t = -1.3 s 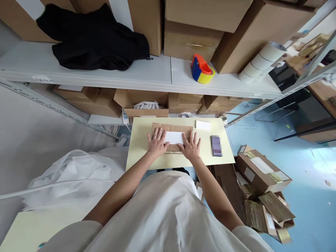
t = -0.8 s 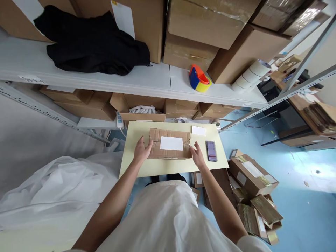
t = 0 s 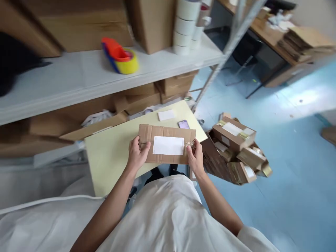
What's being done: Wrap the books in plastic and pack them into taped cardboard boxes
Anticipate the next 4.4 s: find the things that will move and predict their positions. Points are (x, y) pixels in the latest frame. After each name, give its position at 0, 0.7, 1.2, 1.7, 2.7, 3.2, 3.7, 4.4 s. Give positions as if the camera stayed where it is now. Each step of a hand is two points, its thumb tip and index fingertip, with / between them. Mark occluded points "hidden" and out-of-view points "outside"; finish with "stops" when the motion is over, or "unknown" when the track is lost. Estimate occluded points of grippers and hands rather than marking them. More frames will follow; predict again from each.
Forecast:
sealed cardboard box with white label: (167, 145) (331, 123) (260, 128) hidden hidden hidden hidden hidden
left hand: (150, 143)/(142, 136) (242, 139)/(238, 119) (140, 162)/(135, 147) (65, 235)/(75, 224) outside outside outside outside
right hand: (190, 148)/(194, 140) (256, 156)/(290, 158) (175, 158)/(179, 143) (113, 190)/(107, 185) outside outside outside outside

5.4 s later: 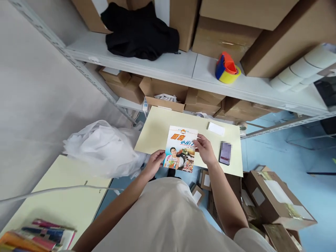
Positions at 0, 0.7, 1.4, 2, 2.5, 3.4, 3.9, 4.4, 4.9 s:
book with colorful illustrated cover: (180, 148) (186, 142) (188, 130) (200, 139) (202, 145) (185, 136) (163, 123) (158, 120) (158, 119)
left hand: (167, 155)/(167, 155) (173, 145)/(174, 145) (172, 131)/(183, 138) (188, 144)/(188, 145) (189, 148)/(191, 147) (175, 133)/(176, 131) (154, 125)/(156, 122) (150, 123)/(151, 119) (155, 119)/(151, 115)
right hand: (193, 140)/(193, 136) (203, 130)/(201, 131) (203, 120)/(201, 122) (213, 125)/(212, 125) (211, 124)/(209, 116) (199, 123)/(199, 122) (165, 126)/(167, 126) (162, 124)/(162, 123) (164, 129)/(167, 124)

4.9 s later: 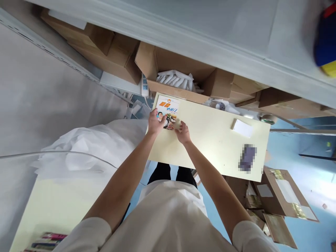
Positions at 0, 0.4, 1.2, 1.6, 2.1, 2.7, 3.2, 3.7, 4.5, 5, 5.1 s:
orange and blue tape dispenser with yellow tape: (327, 43) (327, 43) outside (255, 147) (232, 146) stops
translucent white wrapping sheet: hidden hidden hidden hidden hidden hidden hidden hidden (91, 193) (117, 213) (125, 219)
left hand: (164, 116)/(158, 109) (235, 122)/(226, 108) unknown
right hand: (176, 129)/(179, 121) (247, 137)/(244, 132) outside (263, 163)/(266, 151) (234, 157)/(236, 149) (240, 166)/(243, 156) (221, 169)/(216, 164) (158, 179)/(151, 175) (96, 202)/(86, 200) (178, 211)/(191, 191) (197, 208)/(204, 192)

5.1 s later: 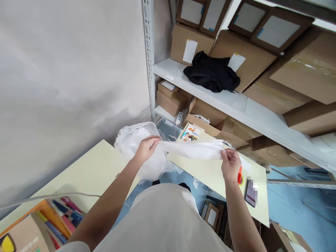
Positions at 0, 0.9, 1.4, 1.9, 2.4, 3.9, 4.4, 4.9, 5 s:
book with colorful illustrated cover: (191, 134) (191, 134) (191, 134) (191, 134) (191, 134) (210, 167) (212, 172) stops
translucent white wrapping sheet: (190, 149) (201, 164) (194, 162) (193, 159) (191, 159) (189, 155) (191, 161) stops
left hand: (158, 140)/(161, 140) (189, 160)/(195, 155) (193, 166)/(190, 155) (196, 169)/(191, 156) (184, 151)/(174, 147) (201, 170)/(200, 165) (204, 176)/(206, 168) (204, 180)/(206, 172) (204, 181)/(206, 173)
right hand: (222, 151)/(224, 152) (233, 183)/(227, 178) (213, 177)/(210, 168) (216, 183)/(217, 173) (215, 172)/(216, 168) (216, 173)/(214, 176) (220, 184)/(222, 181) (217, 178)/(218, 179) (218, 178)/(219, 178)

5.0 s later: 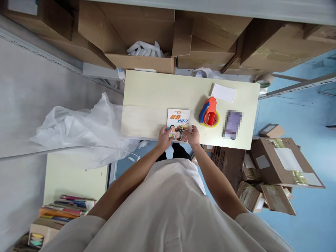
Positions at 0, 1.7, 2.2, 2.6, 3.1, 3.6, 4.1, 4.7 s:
book with colorful illustrated cover: (178, 125) (174, 119) (177, 120) (168, 116) (175, 120) (174, 118) (161, 114) (161, 115)
translucent white wrapping sheet: (151, 122) (146, 116) (151, 115) (148, 112) (157, 114) (157, 112) (160, 114) (160, 115)
right hand: (185, 130)/(188, 128) (181, 126)/(186, 121) (172, 123)/(178, 120) (167, 124)/(175, 118) (179, 129)/(183, 123) (170, 130)/(178, 121) (153, 133)/(156, 125) (164, 128)/(170, 122)

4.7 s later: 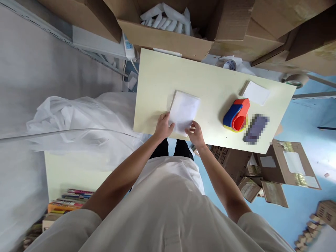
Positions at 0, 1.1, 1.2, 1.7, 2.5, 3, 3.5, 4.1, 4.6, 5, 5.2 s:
book with colorful illustrated cover: (184, 113) (161, 76) stops
translucent white wrapping sheet: (183, 113) (161, 76) stops
flattened cardboard box with white labels: hidden hidden hidden hidden outside outside outside outside outside outside (148, 246)
left hand: (174, 124)/(172, 113) (157, 115)/(152, 104) (157, 122)/(154, 114) (151, 158)/(148, 152) outside outside outside outside outside outside outside/(89, 235)
right hand: (185, 128)/(191, 121) (174, 125)/(177, 117) (180, 137)/(181, 129) (191, 145)/(188, 139) (126, 232)/(126, 225) outside outside outside outside/(77, 242) (149, 221)/(156, 188) (202, 209)/(201, 191)

